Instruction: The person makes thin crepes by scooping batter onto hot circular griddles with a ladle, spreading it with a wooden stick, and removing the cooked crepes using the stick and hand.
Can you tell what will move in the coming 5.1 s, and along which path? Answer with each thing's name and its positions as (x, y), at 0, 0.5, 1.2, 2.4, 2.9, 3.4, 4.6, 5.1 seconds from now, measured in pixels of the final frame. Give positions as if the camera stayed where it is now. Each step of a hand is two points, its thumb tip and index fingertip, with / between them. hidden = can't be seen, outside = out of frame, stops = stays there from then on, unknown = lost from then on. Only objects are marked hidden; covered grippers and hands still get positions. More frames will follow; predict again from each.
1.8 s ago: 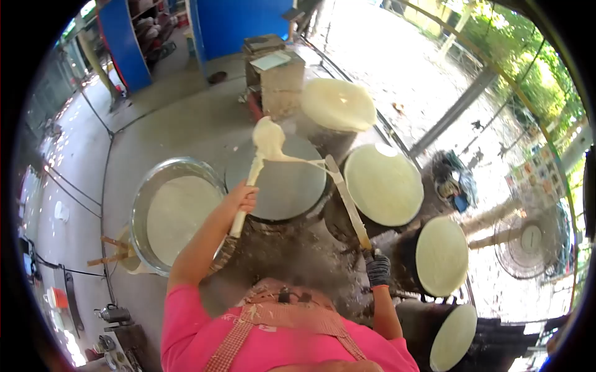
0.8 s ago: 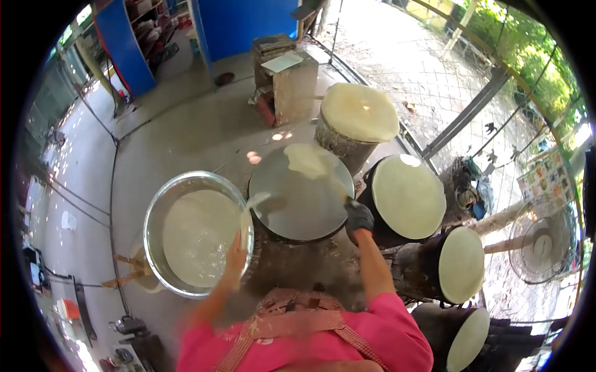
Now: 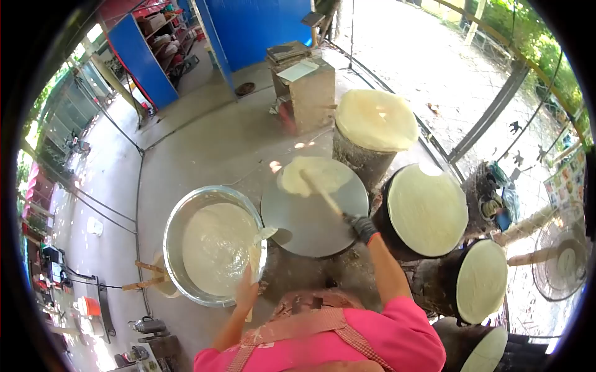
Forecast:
metal ladle with batter-coated handle: (254, 260) (255, 267) (247, 295) (232, 320) (211, 341) (224, 342) (265, 324) (243, 323)
long flat wooden spreading stick: (324, 195) (326, 214) (307, 199) (373, 253) (330, 272) (339, 239) (359, 183) (332, 235)
left hand: (253, 284)/(247, 266) (260, 288)/(250, 271) (261, 318)/(247, 305) (242, 340)/(230, 325) (221, 359)/(212, 344) (226, 354)/(229, 359) (264, 335)/(264, 344) (246, 335)/(245, 339)
right hand: (347, 219)/(345, 217) (353, 218)/(351, 221) (345, 201)/(341, 200) (416, 258)/(413, 258) (337, 300)/(336, 296) (347, 267)/(346, 271) (370, 208)/(371, 205) (346, 264)/(344, 258)

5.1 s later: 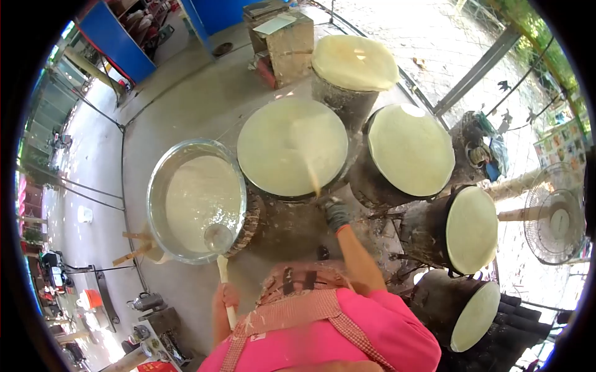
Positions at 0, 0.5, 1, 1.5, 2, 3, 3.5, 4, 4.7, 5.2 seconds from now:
metal ladle with batter-coated handle: (223, 271) (224, 248) (260, 184) (262, 234) (361, 280) (354, 287) (298, 282) (302, 256) (301, 231) (196, 243)
long flat wooden spreading stick: (311, 172) (312, 156) (333, 186) (311, 206) (430, 250) (517, 189) (446, 110) (427, 75) (410, 49) (224, 153)
thin round cooked crepe: (472, 230) (472, 230) (472, 230) (472, 230) (472, 230) (507, 218) (479, 147) (363, 26) (354, 63) (354, 63)
left hand: (226, 284)/(226, 288) (222, 260)/(223, 265) (269, 188)/(266, 193) (260, 239)/(265, 239) (353, 286)/(343, 296) (347, 292)/(352, 297) (294, 286)/(303, 284) (301, 267)/(308, 259) (299, 244)/(305, 236) (203, 252)/(201, 243)
right hand: (327, 202)/(325, 197) (341, 175)/(342, 175) (341, 202)/(341, 198) (331, 249)/(341, 238) (423, 292)/(425, 291) (531, 237)/(530, 233) (484, 117)/(484, 114) (418, 32)/(416, 35) (396, 71)/(403, 77) (254, 143)/(256, 139)

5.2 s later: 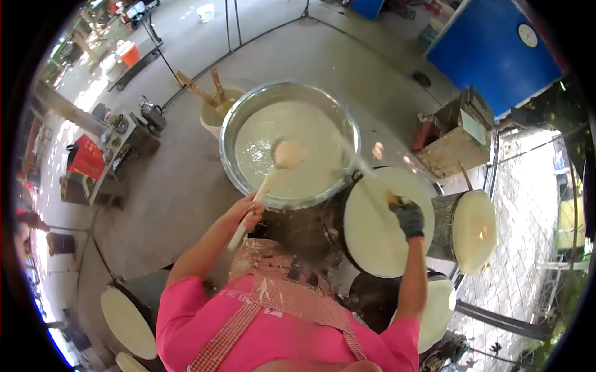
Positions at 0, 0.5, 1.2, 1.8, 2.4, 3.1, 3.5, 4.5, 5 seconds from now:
metal ladle with batter-coated handle: (264, 188) (246, 164) (223, 130) (333, 366) outside outside outside outside (351, 358)
long flat wooden spreading stick: (369, 175) (299, 197) (304, 213) (305, 366) outside outside outside outside outside
left hand: (260, 203)/(267, 193) (250, 158)/(250, 164) (226, 130)/(222, 132) (336, 361)/(333, 370) outside outside (372, 368)/(386, 369) outside/(370, 369) (334, 364)/(350, 355)
right hand: (393, 207)/(395, 204) (320, 231)/(325, 234) (312, 251)/(317, 249) outside outside outside outside outside outside

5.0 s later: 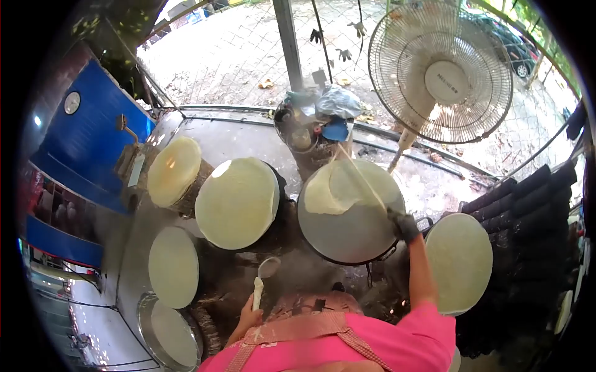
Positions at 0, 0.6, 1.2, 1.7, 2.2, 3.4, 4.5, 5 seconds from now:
metal ladle with batter-coated handle: (258, 291) (248, 296) (234, 305) (211, 312) (212, 318) (240, 308) (296, 249) (267, 289)
long flat wooden spreading stick: (366, 184) (338, 214) (369, 261) (323, 274) (363, 258) (383, 242) (382, 270) (325, 275)
left hand: (262, 311)/(256, 293) (256, 317)/(247, 300) (237, 324)/(231, 306) (211, 331)/(211, 313) (206, 326)/(205, 338) (235, 319)/(230, 326) (304, 260)/(299, 257) (264, 291)/(266, 295)
right hand: (388, 218)/(383, 218) (376, 223)/(379, 226) (410, 273)/(411, 273) (321, 304)/(325, 303) (352, 288)/(353, 288) (372, 267)/(374, 265) (376, 287)/(381, 288) (333, 308)/(340, 305)

